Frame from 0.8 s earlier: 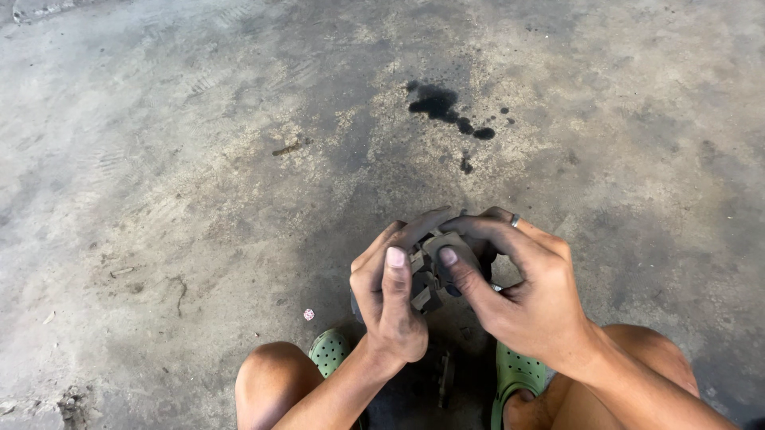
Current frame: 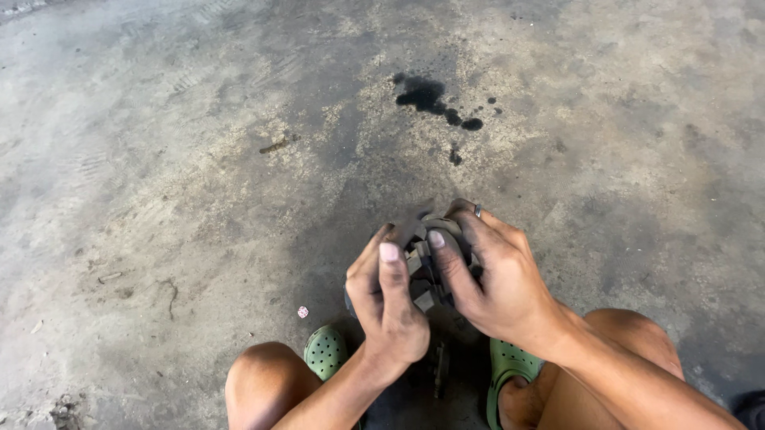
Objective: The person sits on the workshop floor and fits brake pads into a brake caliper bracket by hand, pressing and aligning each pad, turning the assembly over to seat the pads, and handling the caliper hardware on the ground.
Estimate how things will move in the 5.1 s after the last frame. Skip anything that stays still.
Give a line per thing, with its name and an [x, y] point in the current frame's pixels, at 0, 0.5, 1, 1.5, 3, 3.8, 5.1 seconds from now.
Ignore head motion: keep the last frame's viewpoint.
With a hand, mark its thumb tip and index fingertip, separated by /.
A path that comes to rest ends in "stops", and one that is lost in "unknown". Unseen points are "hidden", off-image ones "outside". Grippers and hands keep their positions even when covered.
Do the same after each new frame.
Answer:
grey metal brake caliper bracket: [420, 270] [405, 257] [377, 253] [376, 265] [376, 266] [380, 275] [369, 279]
folded dark grey sandpaper: [448, 239] [491, 192] [425, 268] [426, 272] [448, 243] [436, 266] [402, 262]
left hand: [388, 243]/[416, 209] [349, 229]/[399, 214] [327, 228]/[383, 215] [330, 248]/[387, 231] [318, 245]/[378, 231] [338, 271]/[403, 239] [324, 262]/[378, 245]
right hand: [433, 240]/[436, 236] [481, 201]/[482, 182] [419, 270]/[432, 263] [415, 278]/[426, 269] [448, 258]/[439, 227] [422, 286]/[432, 251] [400, 294]/[389, 260]

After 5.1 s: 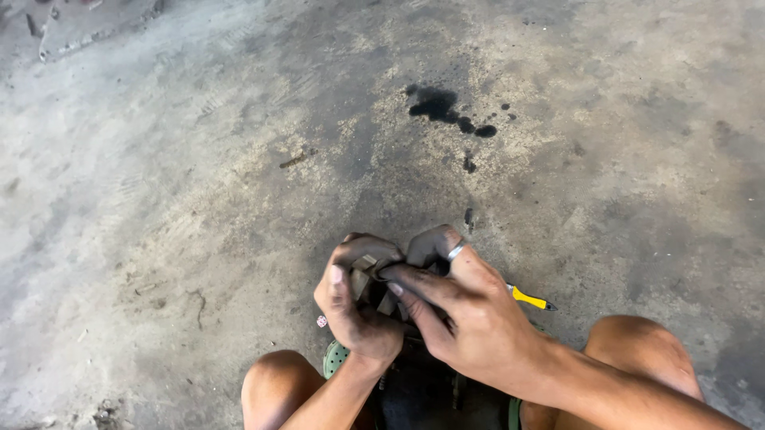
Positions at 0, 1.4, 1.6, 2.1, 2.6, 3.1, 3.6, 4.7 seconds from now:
grey metal brake caliper bracket: [374, 287] [371, 328] [370, 329] [377, 321] [388, 292] [386, 290] [393, 290] [389, 301]
folded dark grey sandpaper: [406, 270] [406, 294] [405, 296] [406, 295] [435, 267] [441, 254] [449, 251] [449, 262]
left hand: [331, 271]/[384, 254] [361, 381]/[377, 297] [355, 377]/[376, 294] [369, 357]/[385, 286] [389, 314]/[402, 256] [385, 305]/[402, 252] [391, 304]/[413, 254] [387, 318]/[408, 270]
right hand: [405, 300]/[393, 268] [397, 318]/[393, 294] [405, 326]/[395, 298] [413, 321]/[405, 294] [434, 301]/[430, 302] [439, 277]/[436, 259] [451, 277]/[447, 270] [449, 295]/[447, 293]

